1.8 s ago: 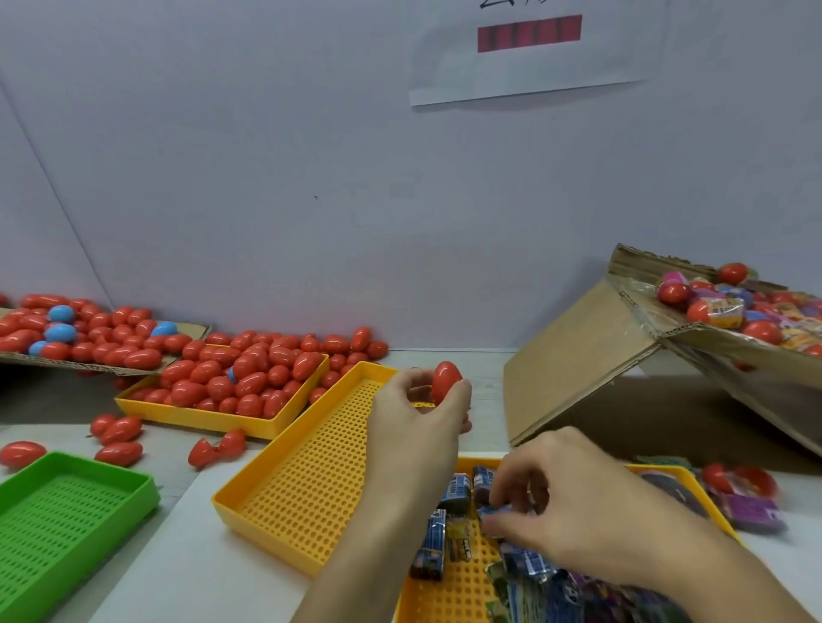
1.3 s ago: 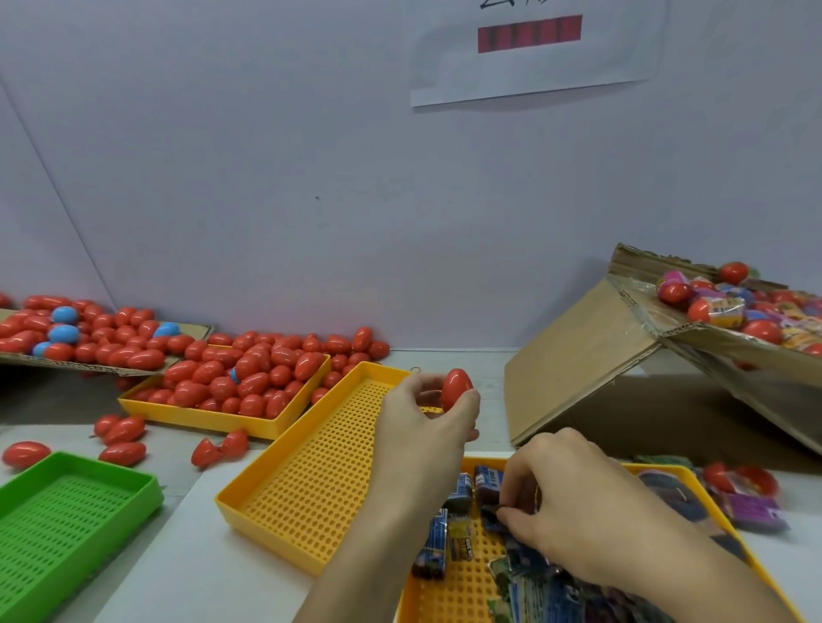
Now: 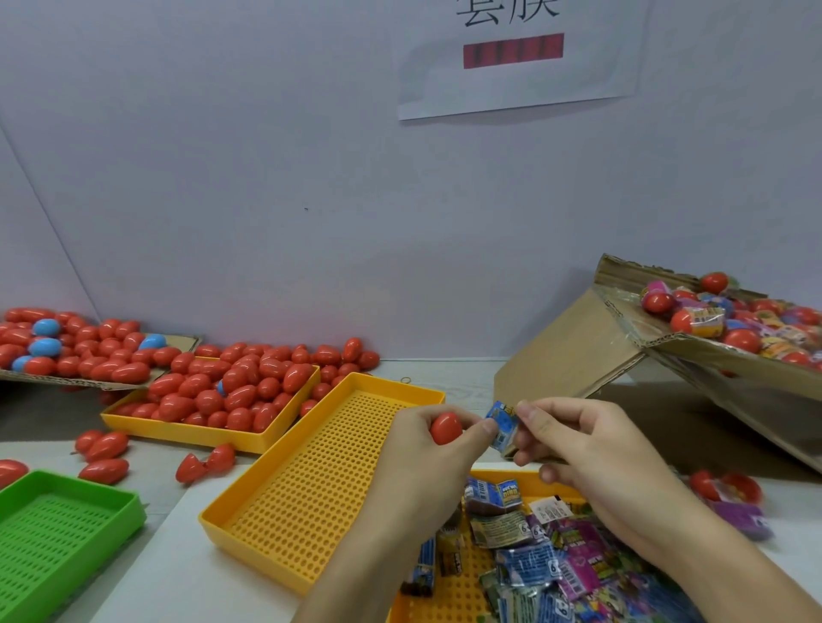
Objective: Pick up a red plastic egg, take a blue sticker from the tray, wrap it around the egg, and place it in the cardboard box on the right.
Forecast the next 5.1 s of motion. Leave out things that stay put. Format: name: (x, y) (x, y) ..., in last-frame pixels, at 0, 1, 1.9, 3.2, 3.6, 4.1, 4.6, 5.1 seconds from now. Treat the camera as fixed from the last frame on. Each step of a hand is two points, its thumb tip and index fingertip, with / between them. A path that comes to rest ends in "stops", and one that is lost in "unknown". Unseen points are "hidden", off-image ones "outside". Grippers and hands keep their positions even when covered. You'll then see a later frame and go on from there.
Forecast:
red plastic egg: (446, 428) (456, 441) (441, 422) (458, 427) (487, 448) (486, 437) (494, 442) (495, 452)
blue sticker sleeve: (503, 428) (524, 449) (509, 440) (531, 412) (508, 425) (504, 425) (512, 431) (510, 436)
left hand: (501, 413)/(499, 439) (521, 430)/(516, 461) (502, 419)/(499, 434) (473, 429)/(479, 421) (509, 462)/(492, 430) (509, 446)/(486, 422) (514, 454)/(495, 425) (515, 464)/(496, 435)
right hand: (516, 405)/(501, 420) (517, 427)/(493, 392) (512, 416)/(488, 411) (537, 404)/(528, 403) (516, 403)/(510, 408) (512, 417)/(504, 409) (516, 410)/(504, 413) (517, 413)/(501, 418)

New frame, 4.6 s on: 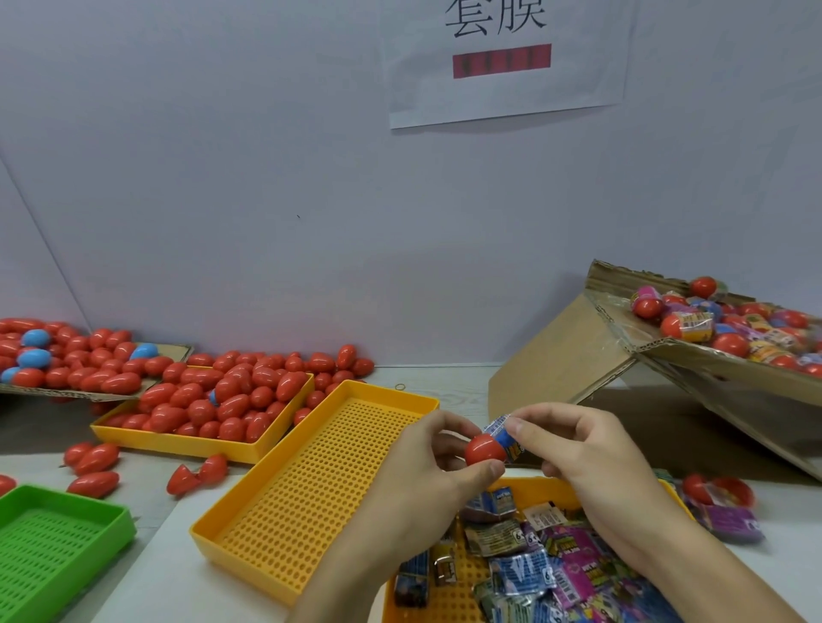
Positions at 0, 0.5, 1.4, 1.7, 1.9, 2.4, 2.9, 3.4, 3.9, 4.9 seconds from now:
red plastic egg: (487, 450) (489, 459) (486, 460) (485, 453) (484, 448) (472, 433) (475, 436) (474, 425) stops
blue sticker sleeve: (505, 438) (503, 444) (497, 447) (496, 444) (494, 440) (484, 424) (486, 429) (484, 416) (485, 424) (476, 423)
left hand: (507, 461)/(488, 432) (508, 471)/(489, 442) (505, 475)/(489, 441) (508, 460)/(494, 429) (502, 441)/(495, 429) (486, 427)/(478, 420) (496, 436)/(482, 418) (484, 424)/(481, 409) (488, 427)/(476, 420) (488, 406)/(504, 430)
right hand: (508, 417)/(497, 420) (510, 420)/(494, 425) (501, 430)/(489, 438) (502, 429)/(490, 434) (505, 431)/(489, 431) (499, 437)/(492, 410) (496, 431)/(490, 419) (491, 441)/(490, 407) (463, 468)/(467, 409) (469, 467)/(468, 414)

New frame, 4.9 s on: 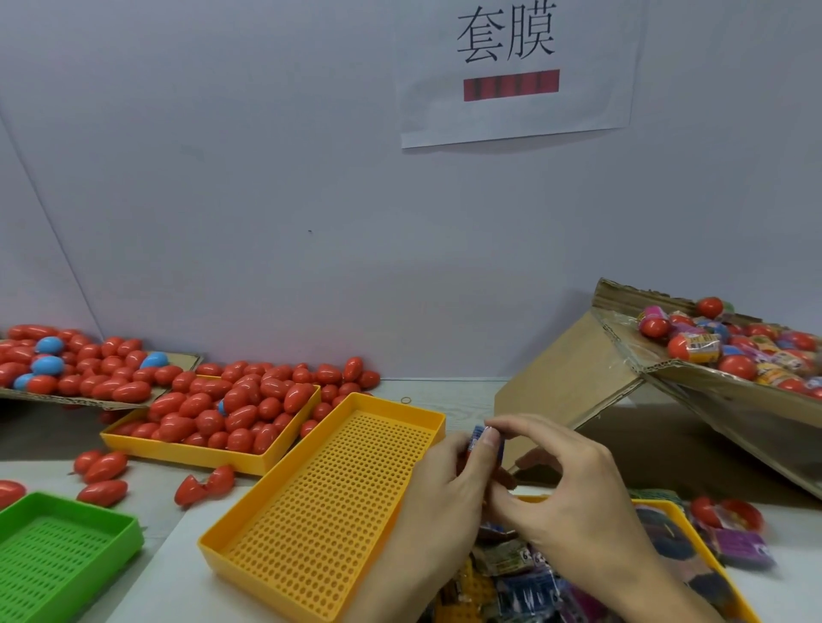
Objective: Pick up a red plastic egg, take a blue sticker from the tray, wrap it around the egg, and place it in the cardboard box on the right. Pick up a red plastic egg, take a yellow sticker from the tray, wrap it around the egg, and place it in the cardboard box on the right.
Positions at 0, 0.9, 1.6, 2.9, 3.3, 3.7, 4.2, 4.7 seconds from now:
red plastic egg: (484, 446) (490, 449) (483, 453) (494, 444) (399, 432) hidden hidden hidden
blue sticker sleeve: (484, 441) (491, 445) (480, 453) (494, 440) (398, 427) hidden hidden hidden
red plastic egg: (352, 370) (352, 370) (352, 370) (352, 370) (352, 370) (352, 370) (359, 360) (365, 351)
left hand: (495, 424)/(511, 447) (497, 429)/(516, 460) (504, 441)/(517, 466) (484, 430)/(519, 445) (416, 428)/(406, 427) (564, 321)/(528, 315) (358, 354)/(340, 349) (375, 355)/(365, 351)
right hand: (477, 484)/(477, 432) (487, 476)/(484, 425) (485, 482)/(482, 432) (481, 466)/(479, 411) (491, 454)/(489, 407) (495, 451)/(489, 410) (486, 465)/(476, 434) (493, 464)/(476, 449)

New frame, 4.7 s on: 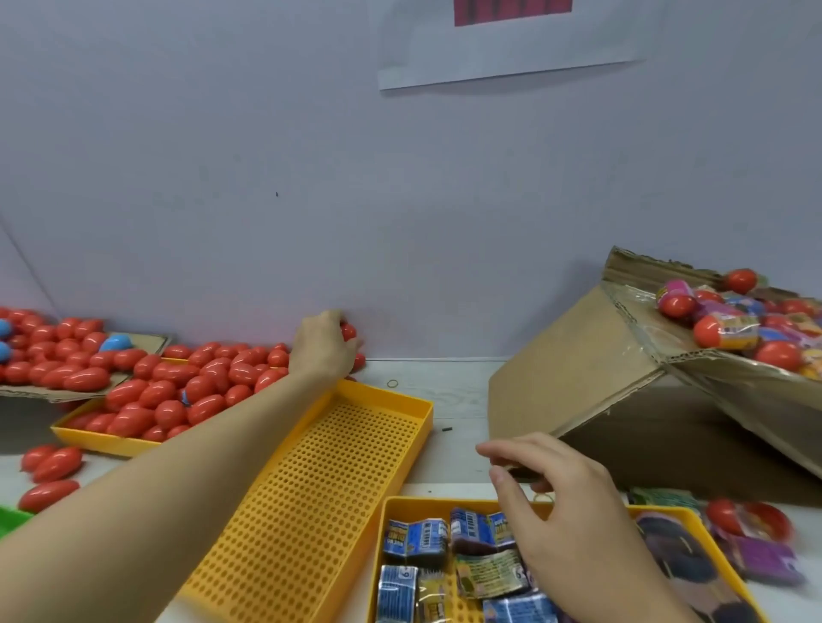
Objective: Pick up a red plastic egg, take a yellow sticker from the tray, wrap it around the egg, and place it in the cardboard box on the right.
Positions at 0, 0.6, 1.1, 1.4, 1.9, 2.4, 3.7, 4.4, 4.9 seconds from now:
red plastic egg: (347, 331) (446, 434) (387, 432) (396, 433) (417, 480) (428, 487) (425, 513) (423, 483) (408, 468)
yellow sticker sleeve: (491, 573) (473, 576) (474, 573) (487, 529) (508, 461) (497, 464) (503, 508) (502, 471) (484, 456)
left hand: (358, 335)/(347, 330) (474, 433)/(442, 408) (381, 408)/(400, 413) (392, 411)/(404, 415) (418, 448)/(450, 458) (499, 461)/(490, 495) (513, 485)/(478, 541) (500, 474)/(487, 467) (460, 443)/(464, 457)
right hand: (484, 468)/(464, 451) (445, 544)/(462, 557) (454, 552)/(463, 565) (463, 576)/(461, 585) (521, 430)/(506, 445) (510, 426)/(499, 481) (497, 498)/(471, 457) (494, 455)/(490, 429) (494, 458)/(492, 413)

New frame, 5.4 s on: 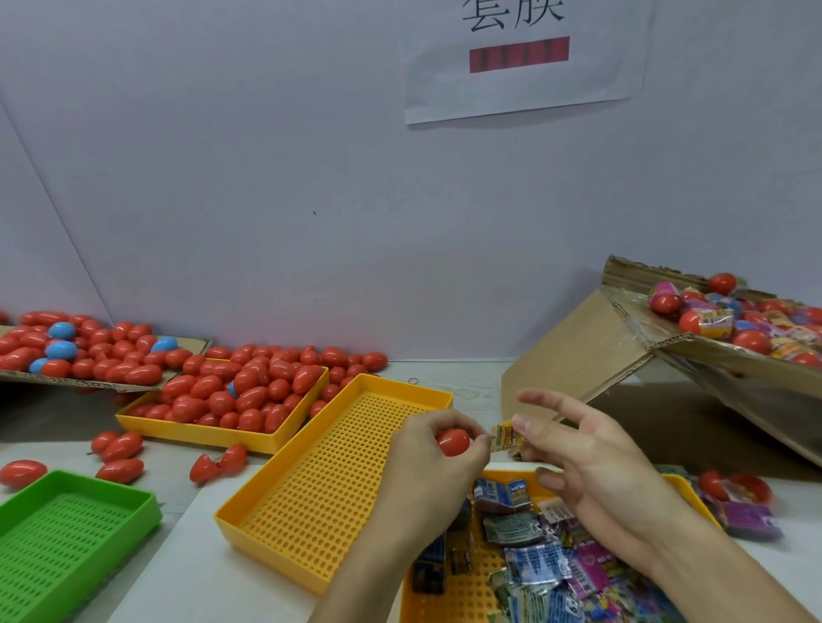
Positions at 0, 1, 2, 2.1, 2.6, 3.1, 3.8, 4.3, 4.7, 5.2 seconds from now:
red plastic egg: (453, 442) (446, 431) (488, 430) (487, 432) (486, 425) (493, 429) (495, 426) (494, 428) (485, 418) (500, 423)
yellow sticker sleeve: (509, 437) (499, 440) (513, 420) (507, 422) (506, 419) (515, 424) (517, 420) (513, 423) (500, 412) (515, 416)
left hand: (492, 429)/(495, 439) (485, 418)/(495, 422) (491, 414)/(498, 413) (493, 413)/(492, 415) (504, 426)/(483, 411) (521, 440)/(494, 418) (521, 440)/(491, 419) (521, 439)/(497, 409) (507, 419)/(494, 401) (522, 425)/(512, 413)
right hand: (512, 431)/(505, 397) (503, 433)/(488, 442) (519, 408)/(515, 410) (514, 410)/(510, 413) (510, 428)/(526, 388) (528, 416)/(537, 383) (531, 417)/(535, 386) (523, 420)/(526, 393) (503, 431)/(514, 390) (477, 453)/(500, 391)

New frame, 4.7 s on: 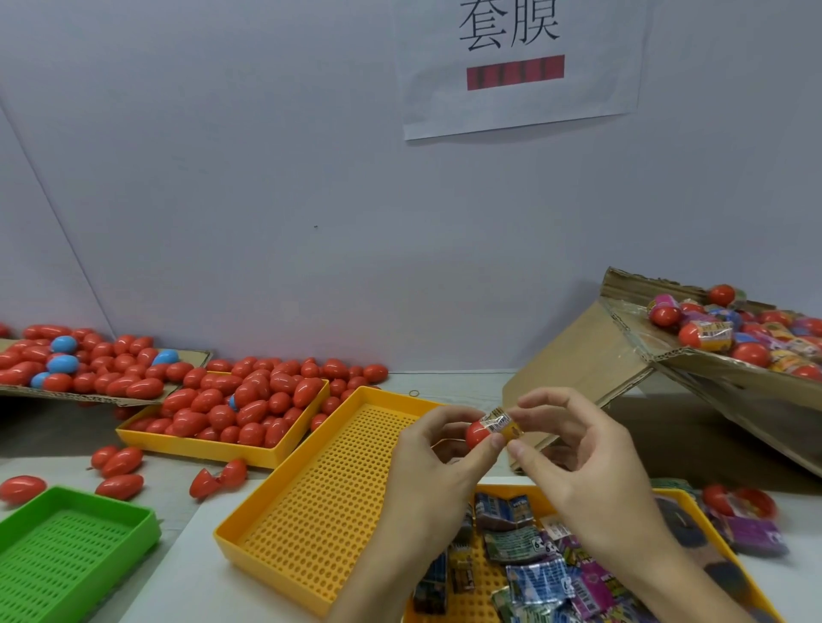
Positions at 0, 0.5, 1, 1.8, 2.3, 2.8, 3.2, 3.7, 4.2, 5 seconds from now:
yellow sticker sleeve: (501, 426) (516, 431) (508, 427) (498, 429) (497, 431) (494, 432) (485, 433) (484, 440) (497, 437) (497, 436)
left hand: (508, 433)/(494, 416) (523, 440)/(513, 428) (512, 425)/(502, 422) (516, 433)/(518, 453) (513, 434)/(520, 455) (513, 434)/(514, 453) (505, 425)/(516, 444) (505, 429)/(517, 458) (483, 412)/(519, 437) (488, 424)/(501, 443)
right hand: (504, 446)/(515, 405) (478, 469)/(500, 406) (482, 468)/(501, 405) (477, 477)/(500, 400) (485, 475)/(500, 400) (478, 477)/(493, 401) (475, 477)/(500, 397) (477, 482)/(496, 400) (488, 481)/(504, 396) (482, 457)/(511, 377)

